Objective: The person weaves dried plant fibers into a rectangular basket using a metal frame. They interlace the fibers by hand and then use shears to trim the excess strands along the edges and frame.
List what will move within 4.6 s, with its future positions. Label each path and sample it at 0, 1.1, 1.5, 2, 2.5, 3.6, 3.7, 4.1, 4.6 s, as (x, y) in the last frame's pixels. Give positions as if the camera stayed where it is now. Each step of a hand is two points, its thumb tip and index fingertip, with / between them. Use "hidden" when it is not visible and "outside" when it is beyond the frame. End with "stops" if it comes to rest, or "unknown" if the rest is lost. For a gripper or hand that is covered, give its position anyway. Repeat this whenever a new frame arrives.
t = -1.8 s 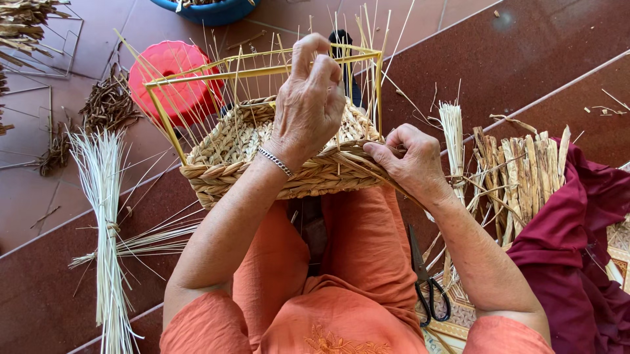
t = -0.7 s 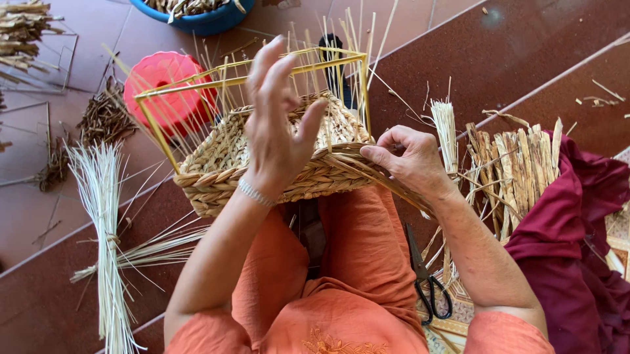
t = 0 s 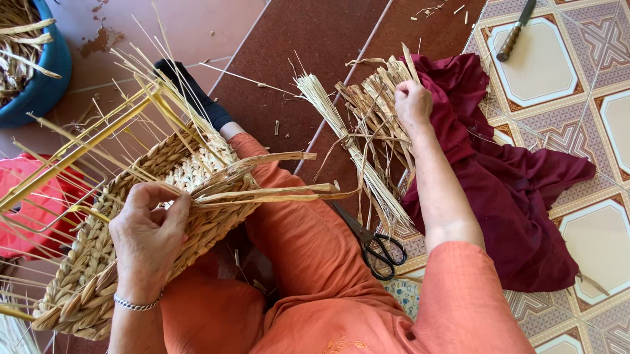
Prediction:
woven rectangular basket on yellow metal frame: (148, 216) (156, 236) (145, 251) (149, 246) (139, 255) (150, 240) (148, 240) (149, 245) (156, 245)
long dried fiber strand: (411, 69) (321, 155) (330, 132) (304, 157) (301, 134) (265, 175) (270, 175) (351, 163) hidden
left hand: (185, 194)/(176, 191) (220, 216)/(218, 215) (214, 226)/(212, 230) (207, 192)/(207, 172) (234, 220)/(226, 197) (228, 179)/(180, 158) (229, 178)/(176, 159) (246, 210)/(243, 183) (223, 178)/(198, 168)
right hand: (395, 89)/(391, 89) (233, 195)/(252, 179) (214, 208)/(242, 194) (263, 221)/(264, 199) (231, 192)/(231, 180) (251, 194)/(260, 174) (261, 204)/(269, 183) (300, 200)/(289, 180) (244, 160)/(236, 153)

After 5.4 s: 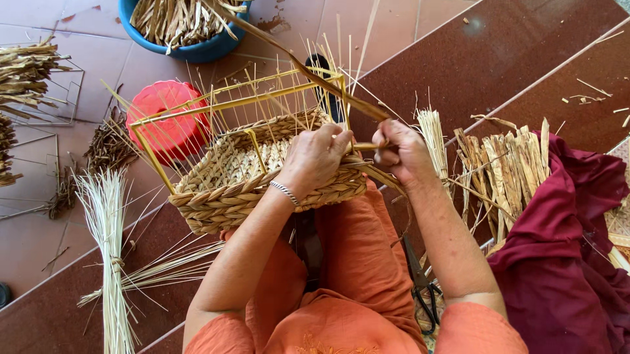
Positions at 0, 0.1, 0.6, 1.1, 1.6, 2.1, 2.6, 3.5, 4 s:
woven rectangular basket on yellow metal frame: (264, 167) (263, 167) (261, 158) (260, 164) (259, 161) (263, 163) (261, 162) (262, 158) (269, 153)
left hand: (348, 134)/(339, 136) (355, 140)/(339, 148) (352, 129)/(345, 122) (351, 136)/(337, 100) (360, 154)/(357, 141) (344, 157)/(345, 145) (348, 177)/(355, 159) (333, 141)/(317, 109) (273, 145)/(298, 157)
right hand: (389, 123)/(381, 131) (408, 122)/(400, 127) (445, 118)/(435, 120) (389, 141)/(389, 137) (364, 190)/(365, 182) (366, 140)/(364, 140) (354, 129)/(355, 125) (353, 131)/(349, 122) (351, 184)/(352, 124)

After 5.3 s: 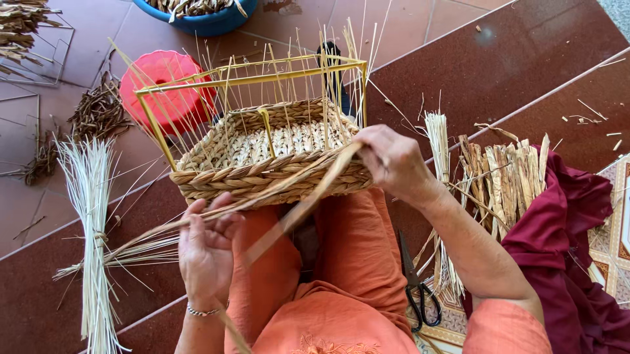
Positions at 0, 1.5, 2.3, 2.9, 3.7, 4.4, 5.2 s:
left hand: (196, 216)/(208, 202) (303, 153)/(304, 150) (261, 153)/(264, 143) (321, 126)/(322, 128) (282, 147)/(265, 124) (299, 160)/(289, 123) (267, 191)/(262, 169)
right hand: (358, 145)/(354, 135) (343, 138)/(348, 139) (329, 154)/(326, 140) (341, 145)/(335, 131) (321, 151)/(332, 149) (326, 142)/(326, 135) (314, 130)/(316, 121)

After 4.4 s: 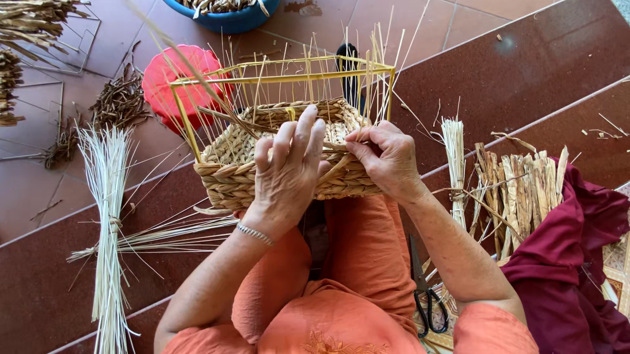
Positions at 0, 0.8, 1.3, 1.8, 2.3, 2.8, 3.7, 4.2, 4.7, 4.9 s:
left hand: (323, 162)/(318, 125) (290, 191)/(288, 169) (294, 145)/(299, 134) (304, 129)/(323, 142) (286, 161)/(279, 150) (304, 186)/(285, 170) (315, 130)/(313, 127) (311, 174)/(303, 153) (286, 181)/(289, 171) (244, 168)/(233, 169)
right hand: (350, 146)/(351, 138) (340, 133)/(342, 124) (344, 142)/(342, 134) (344, 137)/(340, 132) (335, 146)/(338, 144) (333, 132)/(344, 121) (332, 140)/(327, 135) (321, 144)/(317, 136) (316, 135)/(322, 136) (312, 143)/(318, 136)

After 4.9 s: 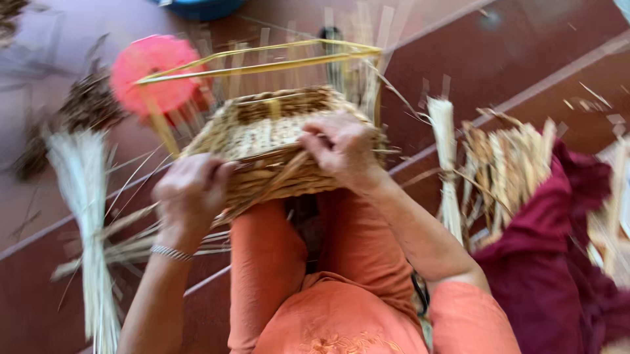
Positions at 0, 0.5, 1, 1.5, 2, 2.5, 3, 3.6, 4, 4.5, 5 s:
woven rectangular basket on yellow metal frame: (281, 143) (277, 156) (282, 162) (280, 151) (280, 151) (273, 142) (264, 139) (272, 139) (270, 140) (276, 136) (279, 137)
long dried fiber strand: hidden (500, 172) (448, 170) (393, 191) (270, 198) (90, 154) (195, 159) (186, 160) (175, 158) (163, 155) (175, 156)
left hand: (231, 167)/(219, 168) (199, 183)/(186, 182) (206, 184)/(192, 181) (355, 225)/(358, 211) (264, 182)/(272, 166) (37, 214)/(30, 193) (296, 141)/(293, 135) (293, 171)/(283, 152) (263, 174)/(246, 169) (247, 158)/(248, 155) (285, 116)/(285, 110)
right hand: (301, 136)/(306, 127) (502, 167)/(499, 170) (465, 181)/(466, 181) (400, 216)/(413, 210) (326, 245)/(328, 226) (319, 135)/(318, 117) (321, 148)/(324, 144) (311, 119)/(316, 106) (305, 146)/(297, 130) (303, 125)/(303, 120) (284, 135)/(300, 134)

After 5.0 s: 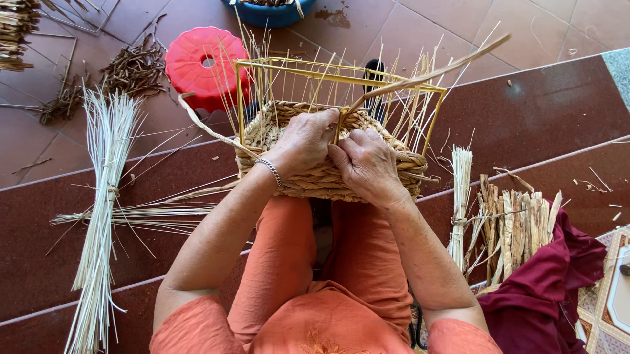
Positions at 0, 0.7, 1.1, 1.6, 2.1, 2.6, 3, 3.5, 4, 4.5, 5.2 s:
long dried fiber strand: (226, 141) (223, 151) (218, 161) (219, 166) (217, 165) (203, 168) (204, 168) (193, 150) (303, 85) (261, 82) hidden
left hand: (332, 131)/(333, 126) (322, 158)/(315, 133) (289, 139)/(291, 147) (296, 135)/(299, 137) (291, 146)/(291, 152) (254, 134)/(259, 137) (283, 194)/(262, 172) (278, 158)/(284, 144) (317, 130)/(310, 135) (301, 176)/(307, 161) (242, 182)/(241, 156)
right hand: (330, 148)/(342, 151) (337, 143)/(341, 137) (328, 141)/(340, 129) (324, 144)/(335, 130) (326, 143)/(337, 140) (348, 138)/(353, 133) (329, 145)/(327, 138) (320, 159)/(316, 147) (327, 149)/(323, 137) (317, 147)/(316, 146) (312, 137)/(314, 135)

